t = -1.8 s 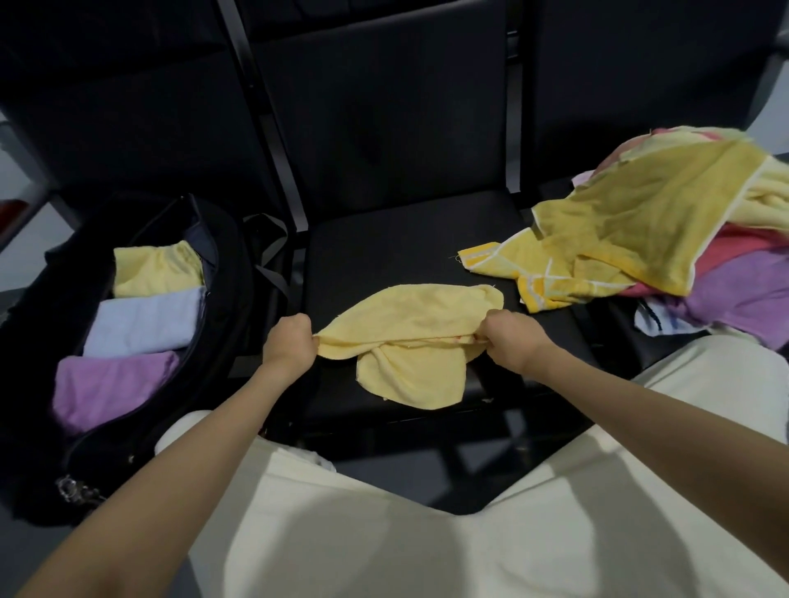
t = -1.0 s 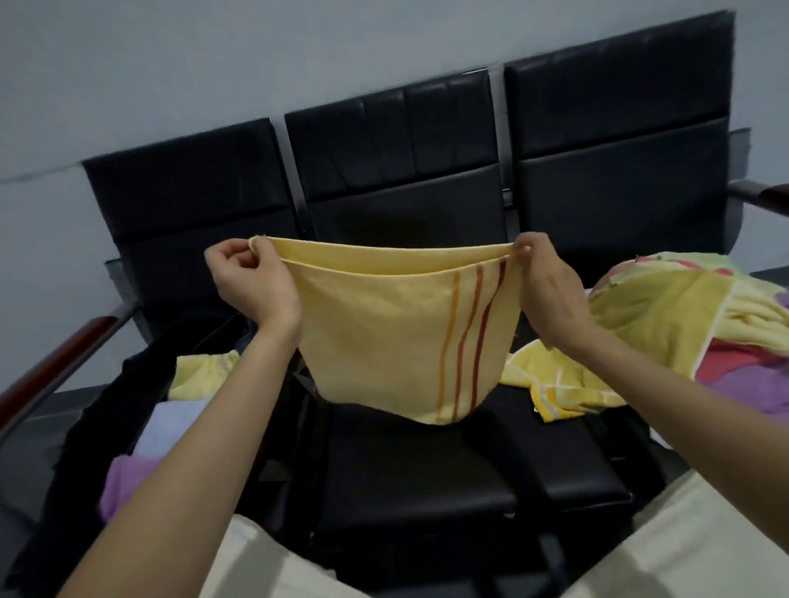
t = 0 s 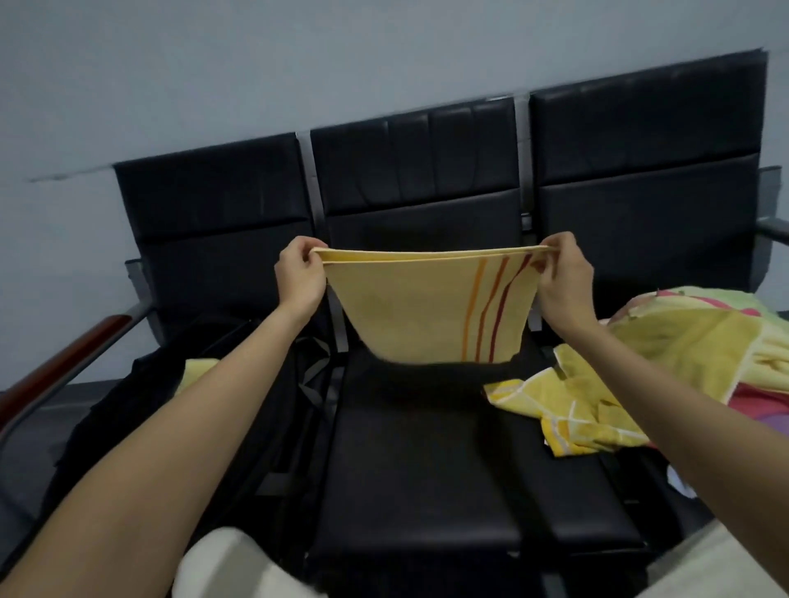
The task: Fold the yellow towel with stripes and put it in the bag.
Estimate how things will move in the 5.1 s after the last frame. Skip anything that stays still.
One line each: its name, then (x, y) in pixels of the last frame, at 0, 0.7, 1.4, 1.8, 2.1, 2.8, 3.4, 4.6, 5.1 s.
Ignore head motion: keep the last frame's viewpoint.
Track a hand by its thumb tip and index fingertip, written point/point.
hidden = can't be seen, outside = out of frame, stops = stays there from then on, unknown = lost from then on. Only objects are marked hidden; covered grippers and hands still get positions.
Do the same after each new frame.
yellow towel with stripes: (434, 306) (431, 452) (424, 443) (421, 431) (423, 431) (380, 447) (363, 457) (412, 464) (412, 456)
left hand: (312, 250)/(324, 245) (311, 504)/(326, 517) (494, 489)/(482, 491) (473, 461)/(462, 471) (470, 479)/(465, 482) (371, 500)/(362, 500) (329, 520)/(334, 504) (386, 471)/(385, 466) (382, 482)/(373, 461)
right hand: (545, 254)/(538, 247) (519, 474)/(514, 464) (501, 466)/(504, 462) (509, 409)/(511, 420) (495, 387)/(512, 387) (390, 359)/(396, 360) (373, 425)/(373, 418) (459, 456)/(468, 457) (453, 460)/(458, 442)

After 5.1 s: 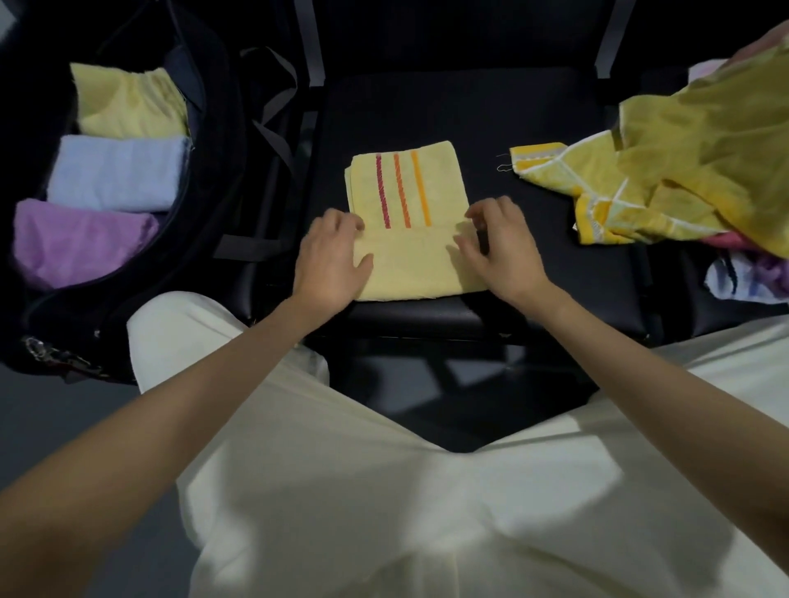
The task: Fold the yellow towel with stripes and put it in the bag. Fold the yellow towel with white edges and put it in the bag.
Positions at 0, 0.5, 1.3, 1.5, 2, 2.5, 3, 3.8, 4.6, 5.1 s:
yellow towel with stripes: (412, 227) (412, 225) (412, 241) (407, 241) (193, 149) (1, 212) (11, 239) (65, 247) stops
yellow towel with white edges: (684, 166) (684, 166) (684, 166) (684, 166) (684, 166) (684, 166) (684, 166) (684, 166) (721, 157) (681, 163)
left hand: (368, 252)/(358, 227) (378, 278)/(369, 282) (375, 229)/(339, 227) (376, 238)/(352, 253) (197, 155)/(173, 152) (11, 208)/outside outside (347, 180)/(332, 130) (673, 205)/(694, 160) (661, 121)/(671, 136)
right hand: (460, 235)/(470, 214) (464, 270)/(465, 265) (451, 230)/(480, 218) (444, 228)/(469, 225) (273, 138)/(296, 131) (66, 209)/(101, 192) (87, 264)/(110, 218) (445, 177)/(460, 116) (773, 238)/outside outside/(788, 158)

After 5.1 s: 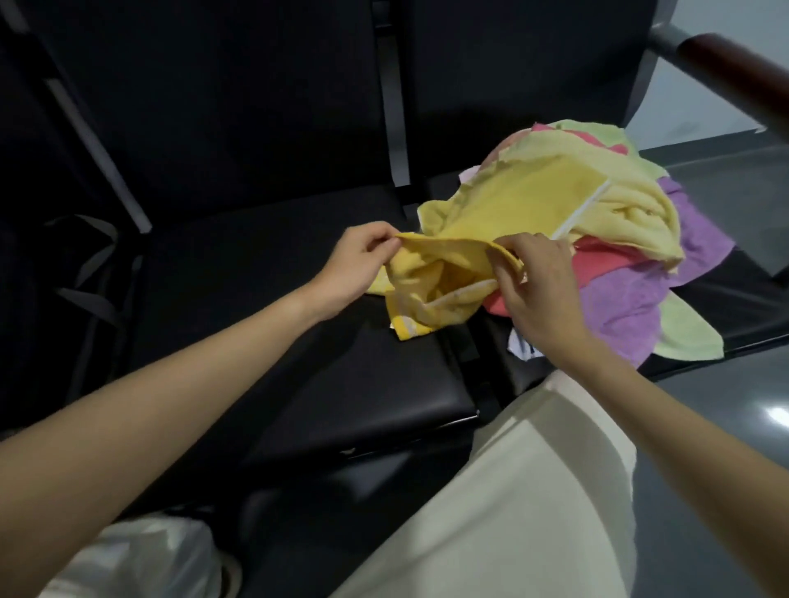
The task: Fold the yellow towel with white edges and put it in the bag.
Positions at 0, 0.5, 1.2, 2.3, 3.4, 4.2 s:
yellow towel with white edges: (481, 240) (346, 326) (314, 341) (224, 378) (195, 407) (227, 381)
left hand: (399, 239)/(410, 249) (169, 346)/(176, 362) (164, 362)/(175, 352) (77, 377)/(87, 360) (169, 285)/(147, 276) (251, 381)/(254, 379)
right hand: (495, 252)/(494, 252) (288, 367)/(281, 357) (391, 343)/(418, 326) (295, 396)/(288, 394) (276, 338)/(261, 342) (301, 361)/(295, 352)

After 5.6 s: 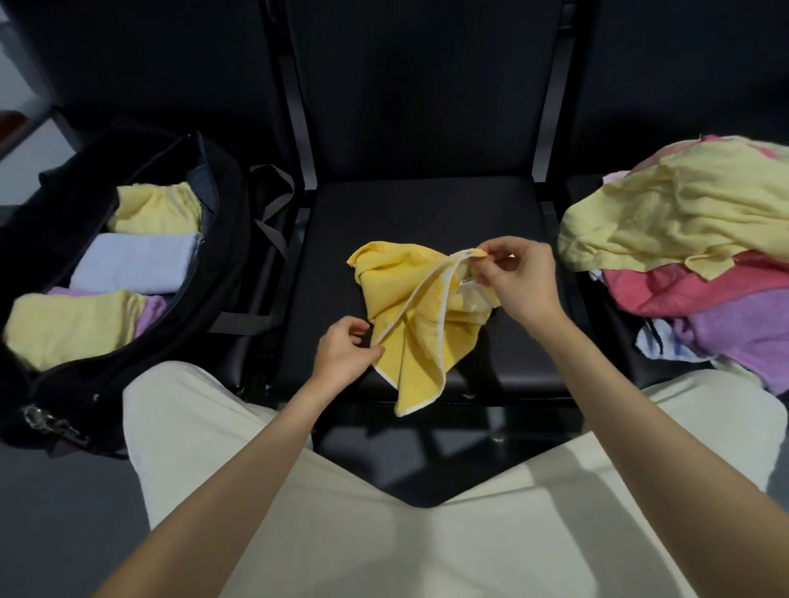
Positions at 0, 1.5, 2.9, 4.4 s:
yellow towel with white edges: (422, 308) (412, 248) (408, 300) (406, 316)
left hand: (383, 347)/(371, 330) (196, 97)/(202, 84) (293, 362)/(288, 373) (346, 201)/(355, 190)
right hand: (479, 258)/(475, 255) (605, 142)/(605, 129) (493, 361)/(499, 360) (489, 235)/(504, 230)

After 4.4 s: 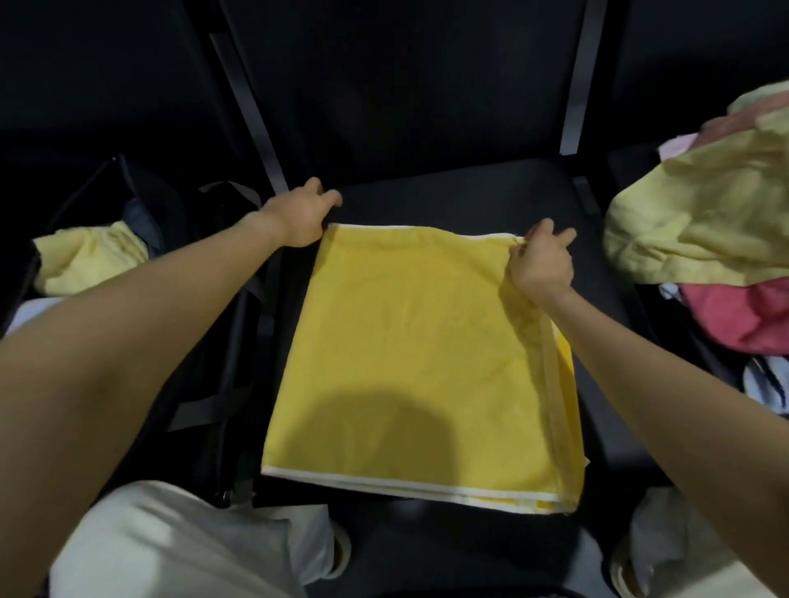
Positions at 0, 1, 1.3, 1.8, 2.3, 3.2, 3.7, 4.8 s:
yellow towel with white edges: (422, 364) (432, 356) (440, 361) (420, 355) (360, 361) (371, 371) (370, 447) (374, 396)
left hand: (327, 224)/(337, 206) (518, 498)/(566, 462) (545, 482)/(564, 472) (495, 435)/(467, 444) (321, 409)/(300, 436) (299, 443)/(314, 433) (332, 444)/(344, 437) (342, 449)/(361, 409)
right hand: (519, 246)/(537, 237) (554, 247)/(588, 237) (550, 251)/(566, 255) (510, 189)/(524, 202) (373, 210)/(379, 221) (437, 484)/(419, 453) (458, 426)/(466, 421) (463, 429)/(459, 408)

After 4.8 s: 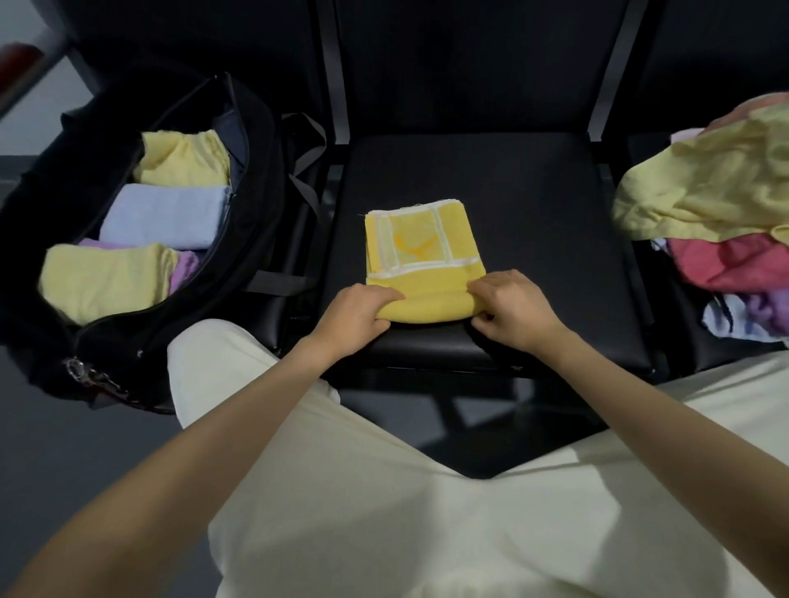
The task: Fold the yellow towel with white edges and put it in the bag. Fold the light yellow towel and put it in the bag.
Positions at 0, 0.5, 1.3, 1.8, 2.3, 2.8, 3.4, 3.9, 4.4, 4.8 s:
yellow towel with white edges: (423, 261) (437, 298) (372, 278) (178, 178) (173, 216) (148, 214) stops
light yellow towel: (709, 183) (709, 183) (709, 183) (709, 183) (709, 183) (709, 183) (709, 183) outside outside (548, 214)
left hand: (382, 319)/(401, 292) (385, 282)/(376, 258) (333, 267)/(311, 273) (114, 170)/(94, 170) (125, 208)/(82, 190) (278, 171)/(256, 141) (605, 221)/(608, 182) outside (770, 143)/(755, 155) (569, 105)/(567, 117)
right hand: (479, 318)/(477, 303) (486, 262)/(494, 257) (398, 260)/(415, 266) (190, 170)/(224, 159) (197, 218)/(208, 182) (383, 189)/(393, 122) (783, 237)/outside outside outside (691, 123)/(694, 130)

